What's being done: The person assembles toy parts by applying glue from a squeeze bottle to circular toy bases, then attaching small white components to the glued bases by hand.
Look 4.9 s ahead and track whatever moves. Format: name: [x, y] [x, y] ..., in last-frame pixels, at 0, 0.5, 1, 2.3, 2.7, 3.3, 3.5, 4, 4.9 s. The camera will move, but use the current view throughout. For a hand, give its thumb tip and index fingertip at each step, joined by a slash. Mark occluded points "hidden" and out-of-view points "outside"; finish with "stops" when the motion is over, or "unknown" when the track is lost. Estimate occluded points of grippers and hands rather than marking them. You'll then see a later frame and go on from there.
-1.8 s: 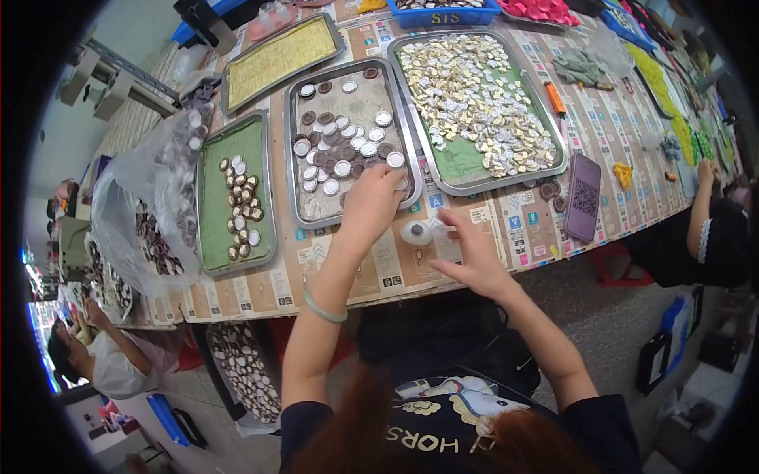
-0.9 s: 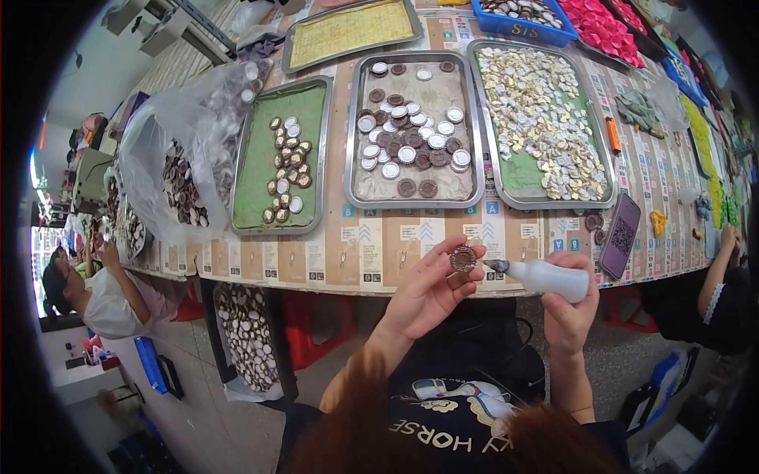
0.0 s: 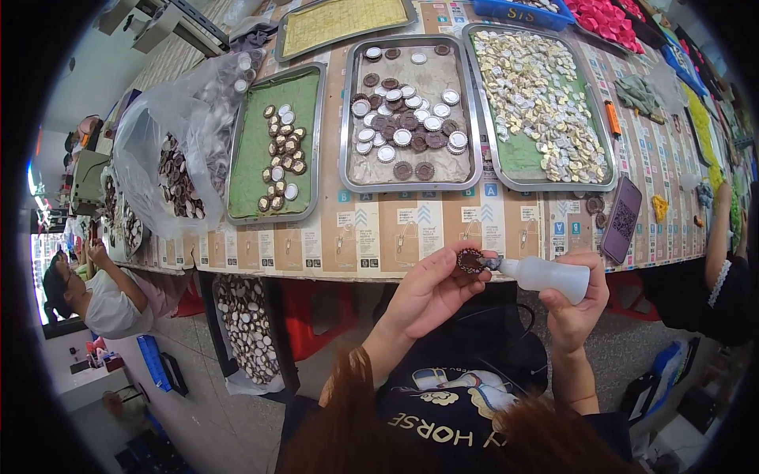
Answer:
translucent glue squeeze bottle: [547, 276] [550, 276] [549, 277] [548, 278] [546, 279] [525, 220] [480, 214] [466, 210] [466, 210]
round brown and white toy base: [470, 262] [471, 261] hidden hidden [465, 258] [420, 248] [405, 249] [405, 245] [483, 256]
right hand: [535, 295]/[563, 266] [538, 296]/[564, 267] [538, 294]/[564, 268] [536, 295]/[561, 269] [533, 296]/[559, 272] [519, 237]/[534, 216] [480, 228]/[488, 200] [513, 345]/[508, 337] [524, 396]/[519, 388]

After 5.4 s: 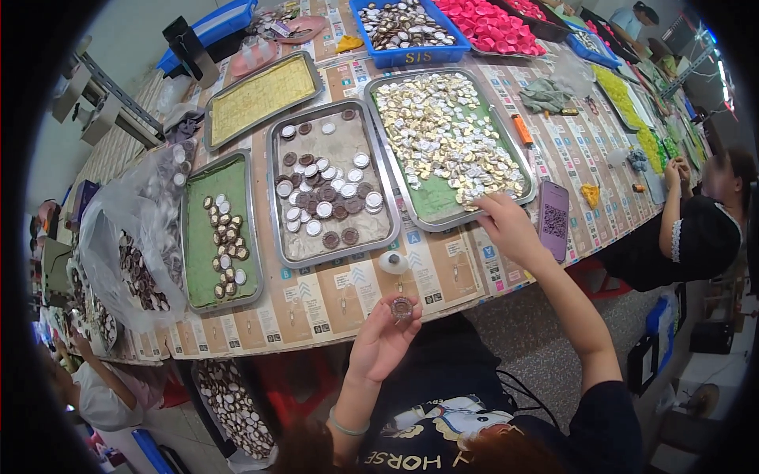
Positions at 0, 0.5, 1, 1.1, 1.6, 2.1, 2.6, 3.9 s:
round brown and white toy base: [401, 309] [396, 302] [411, 304] [411, 304] [411, 308] [415, 306] [416, 312] [235, 268]
small gold and white component: hidden [448, 224] [425, 289] [425, 288] [410, 305] [415, 306] [415, 311] [235, 268]
left hand: [383, 308]/[397, 297] [381, 304]/[398, 286] [398, 305]/[416, 291] [399, 306]/[416, 291] [407, 313]/[415, 292] [410, 312]/[421, 294] [418, 316]/[420, 300] [311, 242]/[307, 237]
right hand: [485, 219]/[481, 209] [462, 223]/[459, 215] [440, 295]/[435, 283] [440, 297]/[438, 286] [432, 314]/[427, 304] [434, 322]/[429, 308] [432, 328]/[428, 297] [402, 276]/[403, 247]

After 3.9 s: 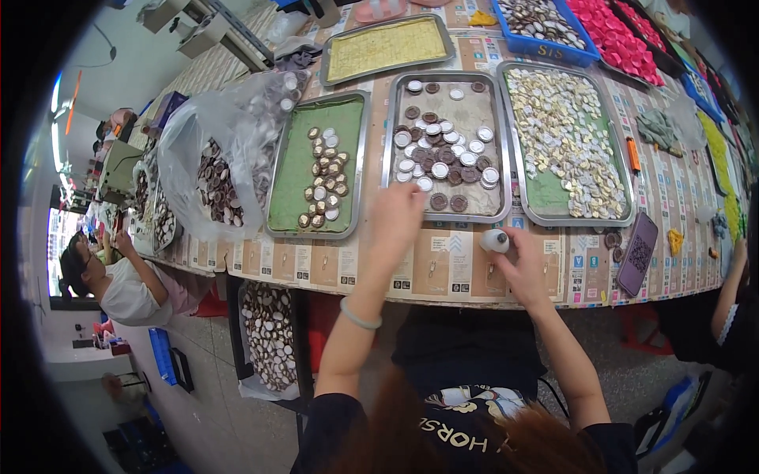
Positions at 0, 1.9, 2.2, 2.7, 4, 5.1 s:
translucent glue squeeze bottle: [495, 242] [543, 288] [544, 288] [550, 285] [503, 241] [503, 241]
round brown and white toy base: [439, 201] [481, 275] [482, 275] [478, 274] [475, 270] [503, 284]
left hand: [417, 198]/[413, 192] [461, 265]/[486, 261] [462, 266]/[485, 262] [463, 267]/[477, 262] [458, 278]/[466, 254] [486, 285]/[501, 270]
right hand: [496, 258]/[507, 230] [531, 304]/[557, 280] [532, 304]/[557, 281] [540, 299]/[564, 275] [544, 175]/[538, 163] [525, 288]/[523, 279]

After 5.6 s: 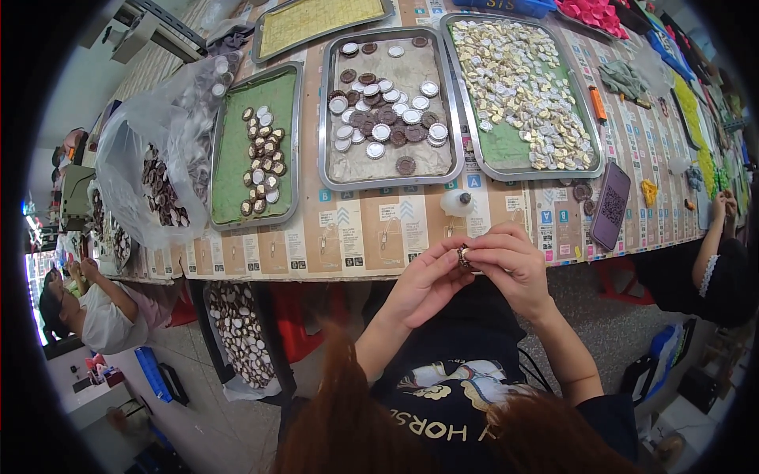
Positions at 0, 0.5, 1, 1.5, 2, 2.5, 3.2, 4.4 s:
translucent glue squeeze bottle: [457, 203] [457, 203] [457, 203] [457, 203] [472, 211] [501, 221] [515, 253] [515, 213]
round brown and white toy base: [464, 258] [470, 260] [475, 261] [278, 187] stops
round brown and white toy base: [406, 166] [406, 166] [406, 166] [406, 166] [407, 165] [460, 230] [440, 232] [426, 236]
small gold and white component: [465, 254] [467, 258] [474, 259] [279, 186] stops
left hand: [450, 253]/[468, 238] [460, 259]/[473, 242] [457, 257]/[466, 251] [282, 187]/[276, 181] [404, 162]/[395, 152] [445, 232]/[454, 208] [416, 227]/[443, 217] [414, 232]/[423, 220]
right hand: [478, 266]/[473, 257] [472, 275]/[475, 231] [486, 268]/[487, 216] [476, 232]/[487, 192] [470, 226]/[474, 202] [498, 232]/[489, 200] [498, 272]/[527, 239] [509, 225]/[525, 203]

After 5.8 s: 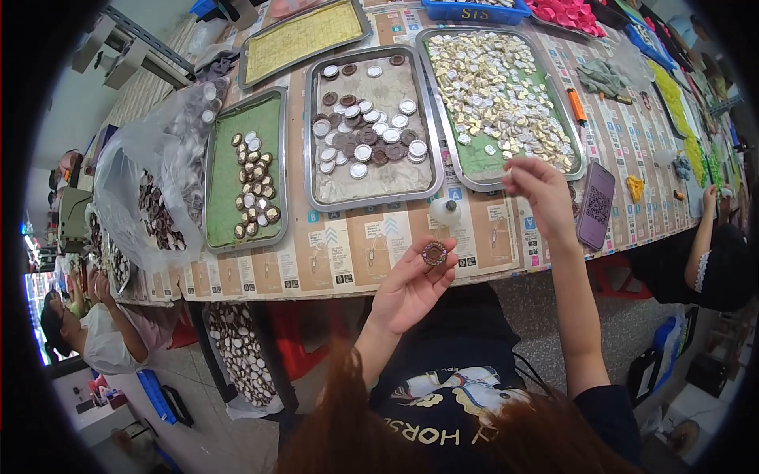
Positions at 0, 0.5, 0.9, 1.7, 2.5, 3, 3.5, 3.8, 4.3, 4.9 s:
translucent glue squeeze bottle: [446, 210] [446, 210] [446, 210] [446, 210] [446, 210] [446, 210] [458, 215] [480, 227] [489, 261] [487, 260]
round brown and white toy base: [434, 254] [448, 258] [450, 263] [454, 267] [459, 268] [262, 199] [268, 200] stops
round brown and white toy base: [358, 171] [358, 171] [358, 171] [358, 171] [358, 171] [358, 171] [343, 172] [364, 216] [401, 253] [407, 256]
small gold and white component: [508, 167] [469, 244] [454, 260] [454, 264] [459, 265] [262, 199] [268, 200] stops
left hand: [419, 262]/[430, 236] [432, 262]/[447, 243] [436, 260]/[454, 246] [437, 259]/[457, 250] [446, 265]/[455, 250] [267, 201]/[262, 194] [364, 175]/[351, 160] [373, 213]/[383, 191] [398, 241]/[422, 231] [403, 243]/[429, 234]
right hand: [517, 174]/[510, 164] [475, 251]/[471, 241] [467, 268]/[463, 260] [467, 280]/[460, 264] [464, 282]/[460, 239] [472, 238]/[479, 202] [459, 227]/[460, 204] [477, 241]/[477, 207] [481, 279]/[508, 245] [476, 277]/[503, 249]

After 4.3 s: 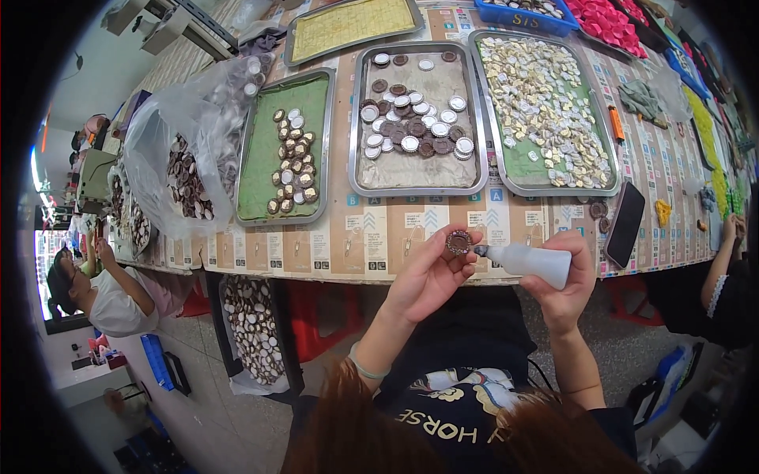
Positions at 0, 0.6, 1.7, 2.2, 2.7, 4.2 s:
translucent glue squeeze bottle: [531, 262] [529, 261] [489, 214] stops
round brown and white toy base: [458, 243] [463, 246] [445, 234] [457, 247] [484, 254] [486, 264]
small gold and white component: [533, 155] [533, 155] [533, 155] [534, 149] [500, 242] [486, 262]
left hand: [437, 234]/[462, 227] [443, 236]/[469, 231] [437, 249]/[437, 216] [433, 257]/[447, 227] [467, 255]/[482, 238] [472, 261]/[481, 255]
right hand: [518, 280]/[547, 250] [514, 278]/[542, 252] [485, 228]/[498, 200] [539, 158]/[536, 147] [514, 237]/[506, 230] [495, 277]/[495, 264]

